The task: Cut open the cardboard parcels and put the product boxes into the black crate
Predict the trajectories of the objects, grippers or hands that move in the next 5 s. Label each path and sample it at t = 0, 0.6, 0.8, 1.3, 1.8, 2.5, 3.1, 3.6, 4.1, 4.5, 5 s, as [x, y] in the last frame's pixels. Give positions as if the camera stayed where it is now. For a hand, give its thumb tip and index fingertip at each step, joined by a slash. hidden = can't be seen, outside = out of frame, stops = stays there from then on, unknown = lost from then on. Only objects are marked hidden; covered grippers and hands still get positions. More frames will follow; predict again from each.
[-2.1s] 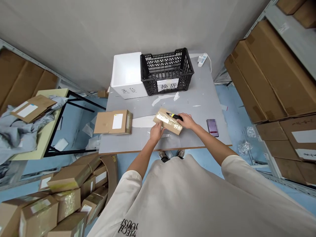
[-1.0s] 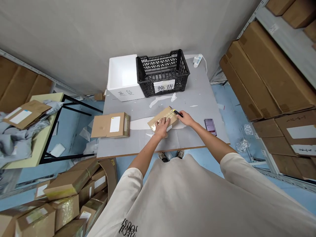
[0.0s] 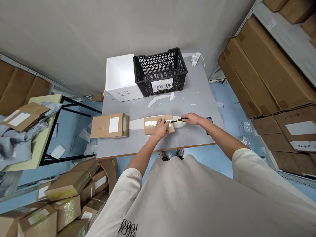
black and yellow utility knife: [181, 120] [185, 126] [185, 127] [186, 128] [186, 125] [183, 125] [183, 124] [182, 124] [187, 118] [179, 119] [178, 118]
left hand: [169, 132]/[169, 124] [169, 132]/[169, 124] [169, 132]/[169, 124] [169, 132]/[169, 124] [170, 129]/[169, 121] [165, 122]/[165, 115] [165, 122]/[165, 114] [165, 122]/[165, 115] [165, 123]/[165, 116] [159, 128]/[156, 120] [155, 129]/[148, 121]
right hand: [183, 121]/[181, 120] [183, 126]/[183, 127] [184, 128]/[184, 129] [185, 129]/[186, 130] [184, 125]/[185, 126] [184, 127]/[181, 122] [183, 127]/[180, 122] [182, 126]/[180, 121] [187, 121]/[186, 115] [179, 122]/[178, 119] [177, 122]/[178, 119]

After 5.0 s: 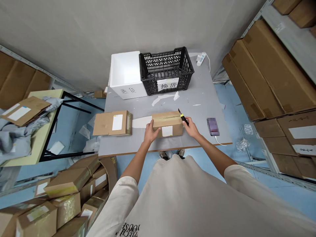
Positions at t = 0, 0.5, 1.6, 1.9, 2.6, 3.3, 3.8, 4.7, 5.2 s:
small taped cardboard parcel: [167, 124] [170, 121] [173, 121] [172, 120] [171, 120] [170, 121] [170, 121] [172, 120] [174, 120]
black and yellow utility knife: [184, 118] [185, 119] [187, 116] [187, 115] [170, 119] [169, 119] [169, 119] [184, 117] [194, 116]
left hand: [160, 128]/[153, 120] [161, 128]/[157, 119] [163, 127]/[161, 120] [165, 132]/[167, 124] stops
right hand: [183, 122]/[184, 119] [185, 122]/[186, 120] [187, 119]/[187, 116] [186, 118]/[186, 114] [170, 120]/[169, 120] [168, 120]/[169, 120] [169, 120]/[171, 121] [183, 118]/[185, 120] [194, 117]/[196, 119]

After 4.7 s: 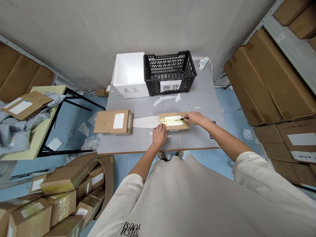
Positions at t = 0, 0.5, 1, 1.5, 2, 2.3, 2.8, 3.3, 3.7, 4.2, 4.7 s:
black and yellow utility knife: [185, 118] [195, 118] [206, 116] [202, 118] [195, 120] [196, 123] [202, 131] [197, 126] [196, 126] stops
left hand: [165, 132]/[166, 124] [165, 132]/[166, 124] [166, 131]/[166, 124] [180, 129]/[180, 120] [177, 131]/[179, 122] [177, 131]/[178, 122] [180, 128]/[180, 118] [177, 122]/[178, 115] [176, 121]/[178, 115] [178, 122]/[179, 113] [178, 121]/[180, 113]
right hand: [184, 120]/[186, 121] [196, 119]/[197, 121] [207, 117]/[206, 119] [203, 120]/[202, 120] [197, 120]/[195, 120] [196, 124]/[196, 126] [199, 130]/[199, 132] [198, 128]/[194, 124] [197, 129]/[194, 124] [196, 129]/[193, 124] [195, 128]/[193, 122]

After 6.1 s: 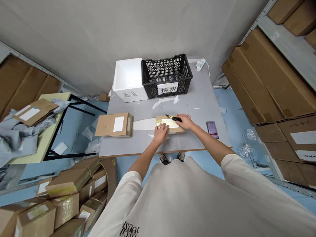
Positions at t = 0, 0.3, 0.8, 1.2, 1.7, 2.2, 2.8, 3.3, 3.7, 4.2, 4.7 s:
small taped cardboard parcel: [170, 124] [170, 124] [170, 125] [171, 123] [165, 124] stops
black and yellow utility knife: [175, 118] [178, 120] [179, 124] [180, 117] [178, 119] [181, 125] [187, 124] [185, 124] [186, 128] [190, 136] [189, 128]
left hand: [168, 132]/[169, 126] [165, 130]/[165, 125] [165, 125]/[164, 120] [182, 131]/[175, 119] [166, 137]/[173, 124] [167, 134]/[172, 125] [171, 134]/[172, 125] [171, 134]/[173, 126] [171, 135]/[172, 126] [171, 134]/[173, 125] [169, 122]/[171, 118]
right hand: [176, 121]/[175, 118] [178, 123]/[179, 120] [179, 128]/[179, 125] [180, 120]/[181, 118] [178, 121]/[178, 120] [179, 124]/[179, 126] [187, 127]/[188, 127] [186, 126]/[185, 126] [185, 130]/[187, 131] [186, 136]/[188, 138] [189, 126]/[187, 129]

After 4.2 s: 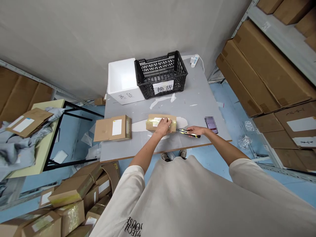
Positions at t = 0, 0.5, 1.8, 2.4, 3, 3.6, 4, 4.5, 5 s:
black and yellow utility knife: [189, 133] [187, 125] [183, 126] [190, 117] [194, 120] [193, 123] stops
left hand: [170, 132]/[171, 124] [168, 121]/[169, 117] [168, 124]/[169, 117] [168, 125]/[169, 117] [160, 132]/[158, 125] [160, 133]/[157, 126] [159, 132]/[147, 124] [157, 133]/[149, 124] [150, 133]/[149, 128]
right hand: [186, 134]/[187, 135] [187, 123]/[186, 126] [183, 129]/[181, 124] [191, 121]/[190, 116] [194, 125]/[196, 123] [185, 122]/[185, 119] [175, 125]/[174, 119] [169, 117]/[169, 110] [170, 117]/[170, 113]

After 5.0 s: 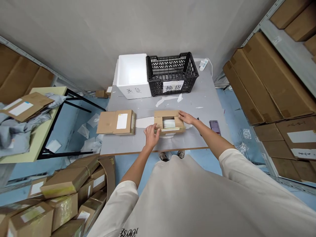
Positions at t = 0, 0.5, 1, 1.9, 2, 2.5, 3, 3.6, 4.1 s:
green and white product box: [169, 123] [169, 123] [169, 123] [169, 123] [169, 123] [169, 123] [163, 124] [163, 123] [198, 102]
left hand: [158, 130]/[157, 125] [161, 137]/[165, 128] [158, 136]/[151, 126] [158, 137]/[158, 118] stops
right hand: [178, 116]/[177, 112] [172, 122]/[177, 113] [171, 123]/[177, 113] [189, 122]/[192, 114] [187, 122]/[190, 115] [181, 123]/[180, 120] [171, 131]/[169, 123] [173, 129]/[171, 123] [198, 112]/[203, 105]

